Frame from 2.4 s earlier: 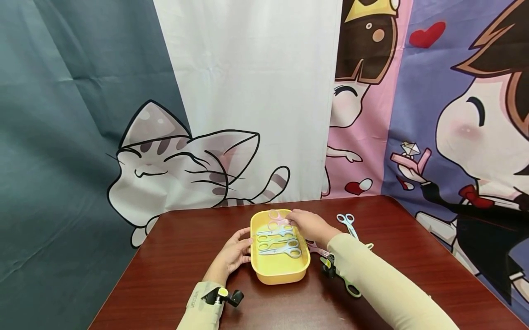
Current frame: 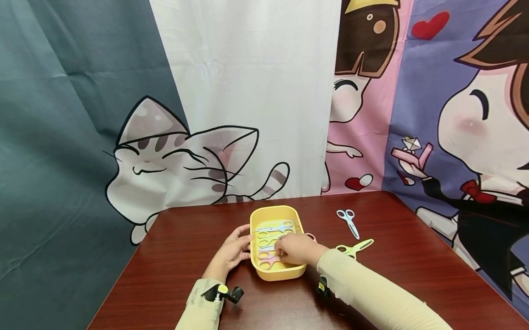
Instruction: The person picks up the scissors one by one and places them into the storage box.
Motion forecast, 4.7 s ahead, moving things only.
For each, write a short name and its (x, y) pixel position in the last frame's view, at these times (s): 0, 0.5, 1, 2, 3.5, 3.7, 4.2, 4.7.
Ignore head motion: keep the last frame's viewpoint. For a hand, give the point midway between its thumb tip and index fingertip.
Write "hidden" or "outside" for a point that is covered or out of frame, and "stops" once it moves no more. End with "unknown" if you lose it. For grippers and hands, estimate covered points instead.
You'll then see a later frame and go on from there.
light green scissors: (346, 277) (346, 277) (346, 277) (346, 277) (341, 271) (341, 269) (338, 264) (334, 258)
right hand: (281, 259) (280, 259) (277, 256) (317, 226) (337, 267) (338, 270) (337, 269) (332, 261)

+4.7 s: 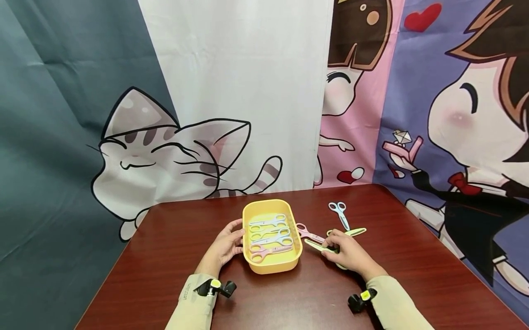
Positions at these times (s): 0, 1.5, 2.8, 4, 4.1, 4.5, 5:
light green scissors: (348, 234) (349, 233) (335, 221) (266, 218) (265, 218) stops
right hand: (324, 254) (325, 242) (338, 223) (266, 216) (266, 217) (265, 219) (265, 222)

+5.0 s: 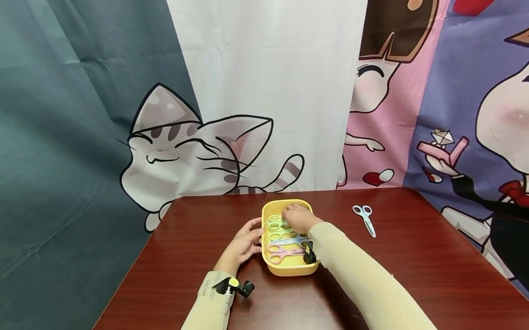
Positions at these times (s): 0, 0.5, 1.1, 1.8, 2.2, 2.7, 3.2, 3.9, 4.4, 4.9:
light blue scissors: (366, 217) (366, 217) (366, 217) (366, 217) (366, 217) (365, 213) (365, 213) (373, 224) (366, 228) (360, 225)
right hand: (285, 223) (284, 223) (283, 224) (313, 202) (328, 206) (362, 214) (368, 214) (374, 223) (366, 228) (362, 225)

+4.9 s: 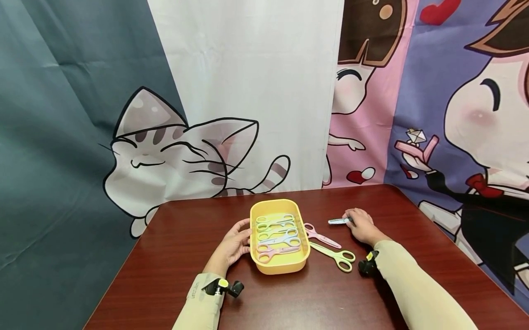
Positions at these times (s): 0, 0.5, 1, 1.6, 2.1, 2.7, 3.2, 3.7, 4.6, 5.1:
light blue scissors: (343, 221) (307, 202) (273, 222) (273, 228) stops
right hand: (346, 221) (309, 204) (276, 222) (276, 230) (276, 233) (273, 233) (273, 234) (274, 233) (277, 231) (275, 226)

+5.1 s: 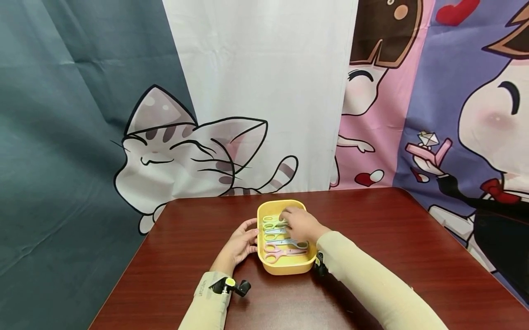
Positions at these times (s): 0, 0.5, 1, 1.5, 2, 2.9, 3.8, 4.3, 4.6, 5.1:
light green scissors: hidden (343, 259) (343, 259) (343, 259) (352, 265) (355, 252) (353, 242) stops
light blue scissors: (281, 231) (293, 232) stops
pink scissors: hidden hidden (326, 237) (319, 232) (321, 233) (339, 221) (347, 221) stops
right hand: (282, 226) (300, 212) (322, 222) (318, 250) (322, 246) (336, 231) (360, 240) (361, 241) (366, 236) (361, 237)

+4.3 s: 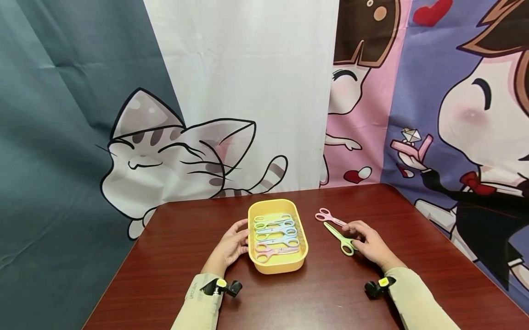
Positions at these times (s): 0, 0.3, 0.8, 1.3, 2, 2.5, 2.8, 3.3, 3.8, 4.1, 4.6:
light green scissors: (341, 238) (342, 239) (340, 239) (336, 240) (324, 241) (324, 239) (324, 224) (292, 216) (271, 229) (270, 237) (270, 240)
right hand: (350, 237) (354, 232) (350, 233) (341, 239) (323, 242) (323, 239) (322, 225) (293, 218) (273, 231) (272, 237) (274, 243)

